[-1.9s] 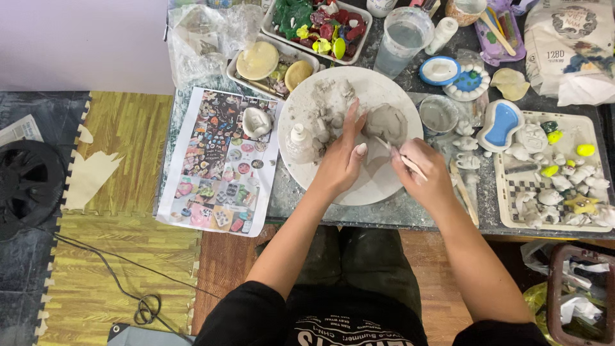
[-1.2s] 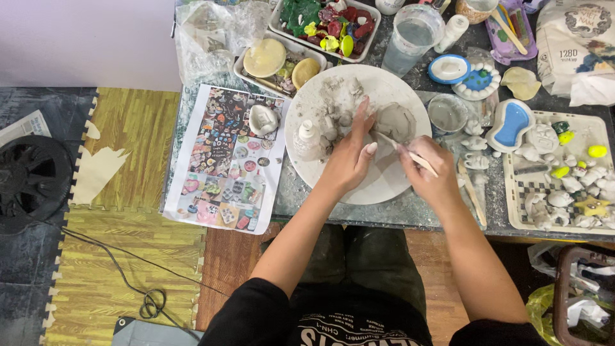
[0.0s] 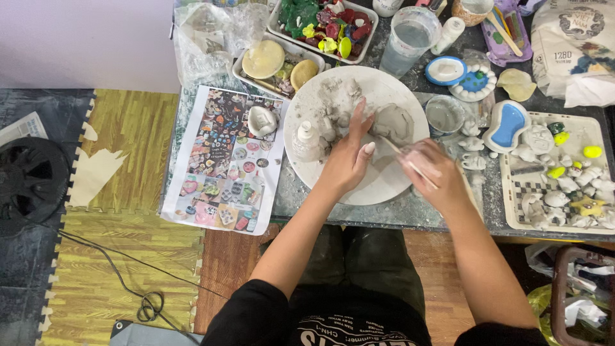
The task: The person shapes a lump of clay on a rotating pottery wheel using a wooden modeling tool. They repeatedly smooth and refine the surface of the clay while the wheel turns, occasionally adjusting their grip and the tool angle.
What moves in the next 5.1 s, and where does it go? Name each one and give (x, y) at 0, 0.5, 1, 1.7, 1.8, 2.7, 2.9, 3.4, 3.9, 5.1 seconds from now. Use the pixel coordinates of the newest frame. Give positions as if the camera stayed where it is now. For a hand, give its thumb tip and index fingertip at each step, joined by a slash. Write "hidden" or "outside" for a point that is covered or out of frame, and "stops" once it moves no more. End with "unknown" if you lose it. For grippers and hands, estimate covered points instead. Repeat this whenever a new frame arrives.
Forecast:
wooden modeling tool: (409, 162) (405, 163) (410, 152) (397, 99) (399, 102) (377, 105) (377, 119) (396, 164) (392, 171) (412, 145)
left hand: (372, 141)/(359, 101) (360, 140)/(351, 98) (357, 143)/(350, 99) (343, 143)/(347, 96) (343, 143)/(346, 95) (353, 138)/(347, 97) (352, 139)/(348, 95) (364, 142)/(355, 100) (371, 145)/(360, 102) (372, 144)/(364, 104)
right hand: (398, 157)/(403, 160) (392, 154)/(399, 154) (403, 141)/(407, 146) (392, 95)/(396, 97) (390, 97)/(396, 105) (360, 98)/(374, 101) (363, 115)/(374, 114) (381, 161)/(393, 159) (387, 172)/(393, 171) (416, 156)/(405, 152)

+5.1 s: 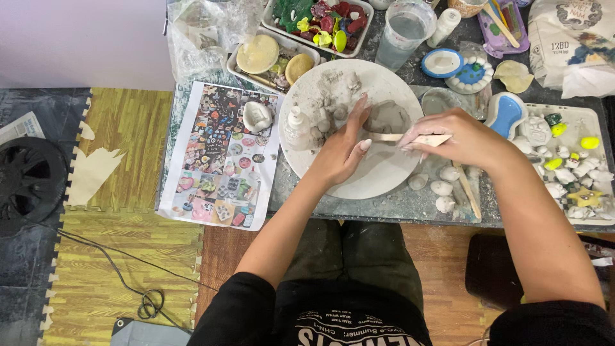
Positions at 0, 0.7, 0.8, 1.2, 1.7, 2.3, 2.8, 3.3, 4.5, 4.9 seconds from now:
wooden modeling tool: (408, 138) (414, 130) (412, 125) (415, 156) (414, 167) (444, 171) (449, 175) (423, 158) (412, 162) (394, 141)
small gray clay dish: (387, 120) (387, 120) (387, 120) (387, 120) (387, 120) (387, 126) (385, 142) (381, 151) (356, 156) (348, 156)
clay-smeared white spray bottle: (297, 127) (297, 127) (297, 127) (297, 127) (297, 127) (294, 117) (301, 94) (315, 76) (353, 45) (357, 49)
left hand: (368, 138)/(360, 98) (372, 142)/(364, 100) (374, 143)/(364, 100) (371, 141)/(362, 101) (372, 144)/(365, 102) (364, 143)/(363, 106) (363, 149)/(377, 117) (346, 148)/(354, 123) (342, 147)/(347, 130) (336, 146)/(350, 136)
right hand: (413, 149)/(402, 146) (406, 138)/(398, 134) (408, 132)/(402, 127) (405, 154)/(415, 154) (410, 167)/(419, 168) (432, 173)/(438, 172) (447, 172)/(447, 169) (430, 162)/(422, 155) (411, 163)/(407, 160) (393, 146)/(386, 141)

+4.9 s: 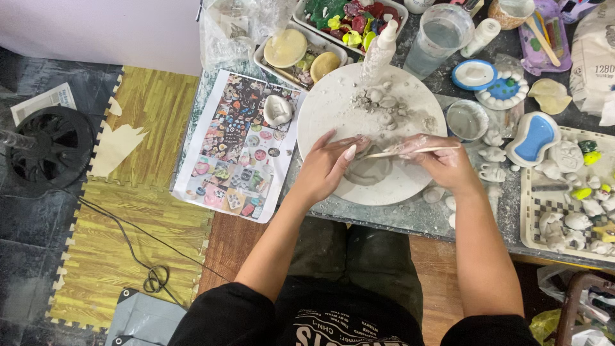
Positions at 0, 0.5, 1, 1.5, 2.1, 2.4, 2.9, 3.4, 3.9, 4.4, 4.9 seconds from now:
wooden modeling tool: (411, 152) (410, 141) (408, 142) (407, 148) (396, 161) (407, 169) (399, 168) (398, 177) (408, 172) (417, 195) (418, 162)
left hand: (350, 151)/(366, 143) (346, 150)/(360, 133) (347, 162)/(357, 138) (352, 159)/(360, 133) (347, 150)/(351, 114) (348, 151)/(349, 113) (349, 148)/(350, 112) (351, 145)/(362, 118) (366, 131)/(377, 116) (360, 130)/(373, 114) (351, 122)/(370, 120)
right hand: (409, 157)/(403, 151) (409, 146)/(402, 141) (410, 147)/(400, 140) (408, 153)/(399, 148) (388, 159)/(395, 161) (392, 166)/(401, 167) (387, 168)/(396, 171) (393, 181)/(401, 183) (405, 168)/(409, 166) (407, 186)/(407, 187) (412, 166)/(411, 162)

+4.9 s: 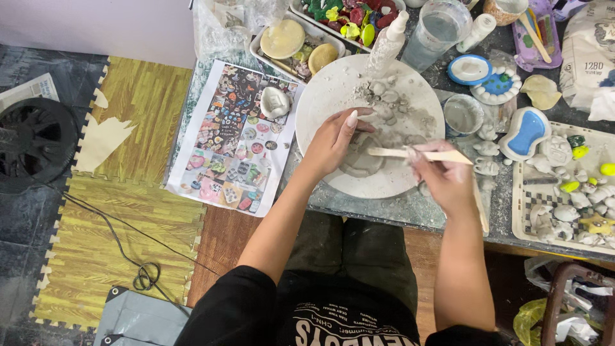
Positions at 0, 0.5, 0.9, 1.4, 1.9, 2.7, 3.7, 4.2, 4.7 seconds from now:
wooden modeling tool: (419, 156) (406, 154) (406, 157) (410, 159) (410, 162) (409, 135) (406, 151) (408, 143) (396, 174)
left hand: (354, 114)/(372, 112) (355, 116)/(372, 115) (356, 117)/(372, 116) (357, 117)/(373, 118) (357, 119)/(373, 118) (356, 117)/(372, 117) (357, 118)/(373, 117) (358, 118)/(375, 118) (365, 127)/(380, 123)
right hand: (412, 160)/(411, 155) (402, 153)/(401, 151) (400, 158)/(400, 157) (400, 158)/(401, 157) (399, 161)/(399, 159) (401, 139)/(399, 135) (402, 155)/(398, 148) (401, 147)/(401, 143) (387, 179)/(394, 177)

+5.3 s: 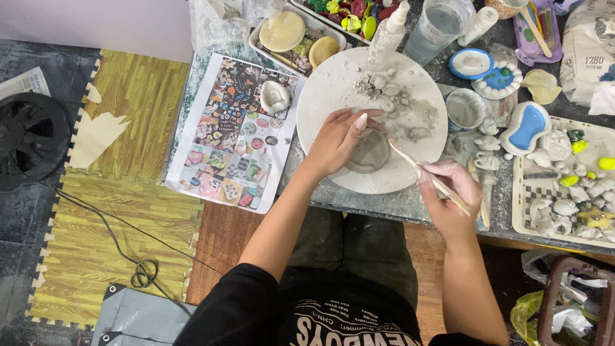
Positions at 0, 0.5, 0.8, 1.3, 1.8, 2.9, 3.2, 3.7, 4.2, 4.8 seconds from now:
wooden modeling tool: (430, 178) (397, 168) (392, 164) (390, 162) (392, 162) (372, 171) (367, 180) (364, 181) (370, 181) (376, 182)
left hand: (364, 119)/(381, 125) (337, 109)/(357, 109) (335, 109)/(355, 109) (334, 104)/(351, 104) (331, 102)/(350, 105) (326, 143)/(314, 118) (322, 143)/(309, 115) (323, 142)/(309, 115) (322, 138)/(313, 113) (325, 140)/(321, 115)
right hand: (421, 174)/(427, 168) (394, 169)/(391, 161) (390, 167)/(384, 157) (385, 167)/(378, 157) (384, 165)/(380, 156) (365, 165)/(372, 173) (362, 173)/(370, 178) (358, 181)/(363, 177) (371, 184)/(375, 182) (377, 179)/(381, 178)

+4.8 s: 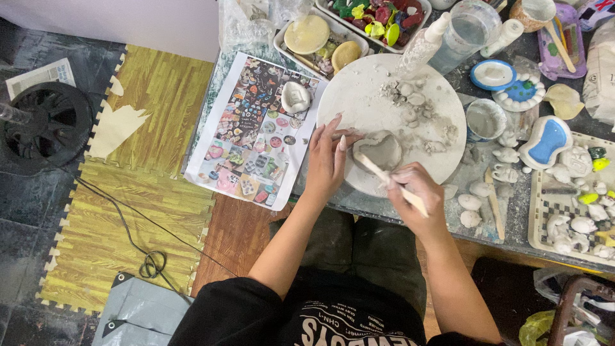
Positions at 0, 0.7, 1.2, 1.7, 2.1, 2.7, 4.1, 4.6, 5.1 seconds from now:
wooden modeling tool: (392, 185) (394, 185) (409, 170) (410, 164) (403, 173) (394, 181) (444, 163) (444, 161) (420, 168)
left hand: (343, 140)/(341, 115) (346, 140)/(343, 115) (362, 176)/(368, 113) (364, 172)/(372, 112) (358, 172)/(371, 113) (360, 171)/(370, 114) (365, 174)/(371, 114) (364, 169)/(373, 117) (367, 172)/(373, 125)
right hand: (394, 181)/(397, 181) (391, 181)/(399, 188) (412, 159)/(400, 159) (418, 151)/(399, 158) (403, 161)/(402, 176) (392, 170)/(391, 176) (444, 154)/(439, 157) (443, 161)/(443, 160) (414, 167)/(417, 167)

